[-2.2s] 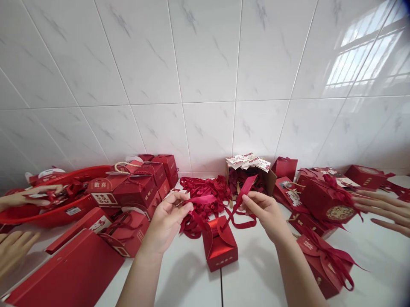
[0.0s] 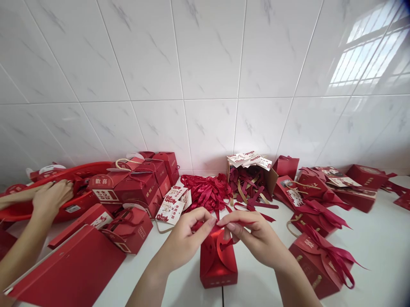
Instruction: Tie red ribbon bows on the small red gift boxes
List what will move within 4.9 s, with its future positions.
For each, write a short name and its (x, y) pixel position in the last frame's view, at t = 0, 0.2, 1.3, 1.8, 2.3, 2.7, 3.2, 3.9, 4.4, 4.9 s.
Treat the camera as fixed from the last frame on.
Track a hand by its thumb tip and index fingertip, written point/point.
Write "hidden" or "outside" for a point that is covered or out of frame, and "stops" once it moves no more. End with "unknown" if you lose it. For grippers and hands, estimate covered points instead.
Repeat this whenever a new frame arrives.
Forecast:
small red gift box: (218, 260) (218, 259) (218, 259) (218, 259) (217, 259) (218, 259) (220, 257) (231, 236) (226, 220) (223, 236)
red satin ribbon: (219, 232) (214, 223) (218, 245) (217, 247) (218, 244) (218, 243) (220, 246) (228, 220) (229, 207) (220, 215)
left hand: (217, 220)/(217, 232) (205, 215)/(212, 222) (146, 234)/(147, 240) (200, 244)/(194, 238) (203, 233)/(200, 237) (206, 230)/(205, 232) (189, 230)/(189, 237) (222, 229)/(224, 242) (210, 211)/(218, 202) (206, 221)/(219, 224)
right hand: (227, 224)/(215, 226) (232, 221)/(214, 222) (268, 222)/(271, 230) (228, 242)/(228, 227) (225, 235)/(225, 230) (229, 238)/(232, 238) (231, 232)/(242, 239) (239, 212)/(242, 224) (243, 196)/(238, 205) (218, 219)/(218, 225)

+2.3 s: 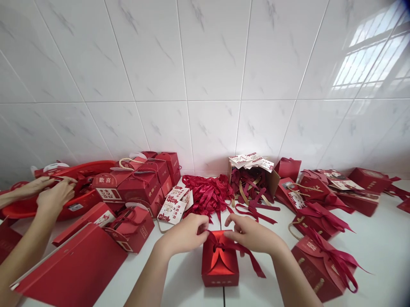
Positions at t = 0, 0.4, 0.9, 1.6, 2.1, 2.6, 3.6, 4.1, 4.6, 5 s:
small red gift box: (220, 259) (221, 259) (222, 257) (234, 237) (229, 220) (225, 236) (220, 250) (215, 242) stops
red satin ribbon: (220, 244) (221, 243) (222, 246) (231, 221) (232, 207) (223, 216) (223, 228) (216, 228) stops
left hand: (205, 233)/(202, 237) (209, 230)/(207, 232) (191, 230)/(192, 237) (225, 229)/(226, 242) (213, 211)/(220, 202) (209, 221)/(221, 224) (223, 232)/(229, 235) (204, 223)/(203, 228) (210, 217)/(202, 230) (190, 194)/(193, 190)
right hand: (228, 235)/(228, 231) (232, 239)/(234, 238) (233, 232)/(245, 240) (242, 213)/(244, 225) (246, 197)/(240, 206) (221, 219)/(221, 225) (230, 238)/(229, 237) (237, 236)/(237, 236) (234, 232)/(237, 238) (238, 220)/(238, 222)

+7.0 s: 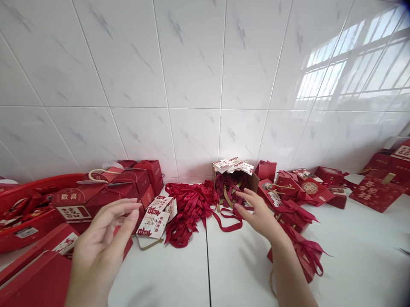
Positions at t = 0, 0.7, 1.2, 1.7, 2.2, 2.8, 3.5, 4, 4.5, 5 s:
bunch of red ribbons: (190, 207) (192, 204) (192, 206) (193, 234) outside (192, 271) (187, 257) (182, 268) (174, 255) (180, 249)
left hand: (139, 210)/(138, 206) (192, 226)/(180, 212) (200, 233)/(196, 218) (209, 280)/(201, 252) outside outside outside outside outside outside
right hand: (236, 205)/(235, 194) (214, 220)/(215, 210) (216, 221)/(217, 213) (214, 247)/(213, 229) (210, 283)/(201, 277) (212, 155)/(211, 154) (181, 182)/(185, 159) outside (208, 187)/(203, 170) outside

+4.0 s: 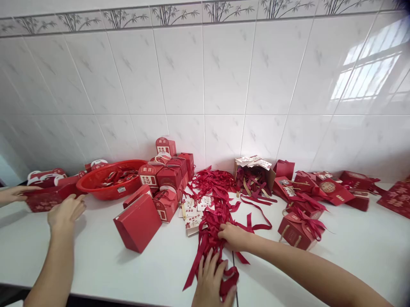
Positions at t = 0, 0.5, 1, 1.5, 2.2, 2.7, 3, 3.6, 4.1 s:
bunch of red ribbons: (215, 215) (216, 195) (215, 201) (217, 200) (217, 188) stops
plain red tapered gift bag: (138, 222) (138, 222) (138, 222) (138, 222) (138, 222) (141, 235) (186, 263) (203, 274) (210, 279)
left hand: (229, 286)/(228, 262) (221, 276)/(217, 253) (202, 273)/(189, 252) (205, 276)/(194, 254) (144, 233)/(101, 238) (135, 227)/(129, 227) (177, 251)/(158, 240) (193, 255)/(188, 259) (176, 235)/(181, 243)
right hand: (226, 246)/(219, 243) (234, 167)/(230, 156) (221, 295)/(196, 265) (228, 213)/(222, 210) (231, 223)/(224, 216) (240, 214)/(237, 213) (211, 246)/(211, 217) (212, 248)/(210, 244) (221, 255)/(221, 256)

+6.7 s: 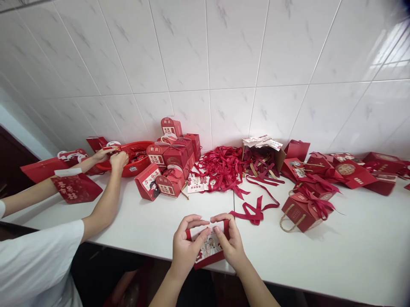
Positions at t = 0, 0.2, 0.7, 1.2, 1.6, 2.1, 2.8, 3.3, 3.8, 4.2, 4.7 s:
plain red tapered gift bag: (209, 246) (209, 245) (191, 246) (167, 247) (167, 249) (199, 262) (220, 281) (223, 265) (216, 241) stops
white illustrated wedding card: (208, 242) (208, 242) (191, 242) (166, 244) (166, 245) (195, 260) (216, 282) (219, 268) (216, 235) stops
gold handle strap: (184, 195) (184, 195) (184, 195) (184, 195) (165, 195) (191, 248) (216, 282) (215, 283) (213, 258) (177, 245) (178, 236)
left hand: (209, 228)/(199, 219) (210, 228)/(201, 222) (193, 227)/(185, 217) (165, 233)/(160, 238) (166, 233)/(161, 239) (196, 263)/(190, 260) (226, 297)/(221, 290) (225, 269)/(223, 265) (217, 223)/(214, 223) (216, 226)/(213, 225) (217, 228)/(213, 225)
right hand: (218, 226)/(216, 221) (218, 227)/(215, 222) (201, 225)/(201, 225) (184, 202)/(186, 199) (186, 199)/(186, 200) (213, 227)/(208, 232) (228, 261)/(219, 269) (226, 239)/(221, 241) (231, 232)/(228, 234) (221, 226)/(216, 228) (220, 225)/(215, 225)

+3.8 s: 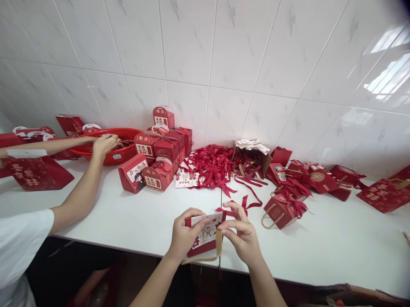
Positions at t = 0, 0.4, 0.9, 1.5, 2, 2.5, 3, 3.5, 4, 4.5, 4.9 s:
plain red tapered gift bag: (205, 236) (204, 236) (204, 236) (205, 236) (210, 234) (209, 240) (209, 242) (211, 241) (211, 241) (224, 243) (292, 154)
white illustrated wedding card: (205, 231) (204, 231) (204, 232) (204, 231) (210, 234) (208, 240) (208, 243) (211, 240) (211, 240) (226, 233) (301, 146)
gold handle strap: (218, 247) (187, 240) (188, 231) (191, 216) (197, 226) (200, 234) (201, 233) (203, 222) (202, 220) (228, 208) (319, 142)
left hand: (207, 219)/(205, 219) (206, 222)/(203, 221) (206, 224)/(202, 221) (189, 212)/(183, 199) (208, 219)/(212, 216) (209, 230)/(214, 229) (207, 233)/(209, 232) (208, 224)/(206, 218) (208, 223)/(205, 219) (201, 227)/(191, 207) (189, 231)/(186, 219)
right hand: (222, 228)/(219, 230) (211, 222)/(206, 224) (210, 221)/(206, 221) (209, 218)/(217, 219) (214, 227)/(221, 228) (214, 231)/(222, 230) (213, 233)/(222, 232) (212, 227)/(213, 220) (213, 226)/(214, 222) (235, 236)/(234, 236) (310, 183)/(313, 180)

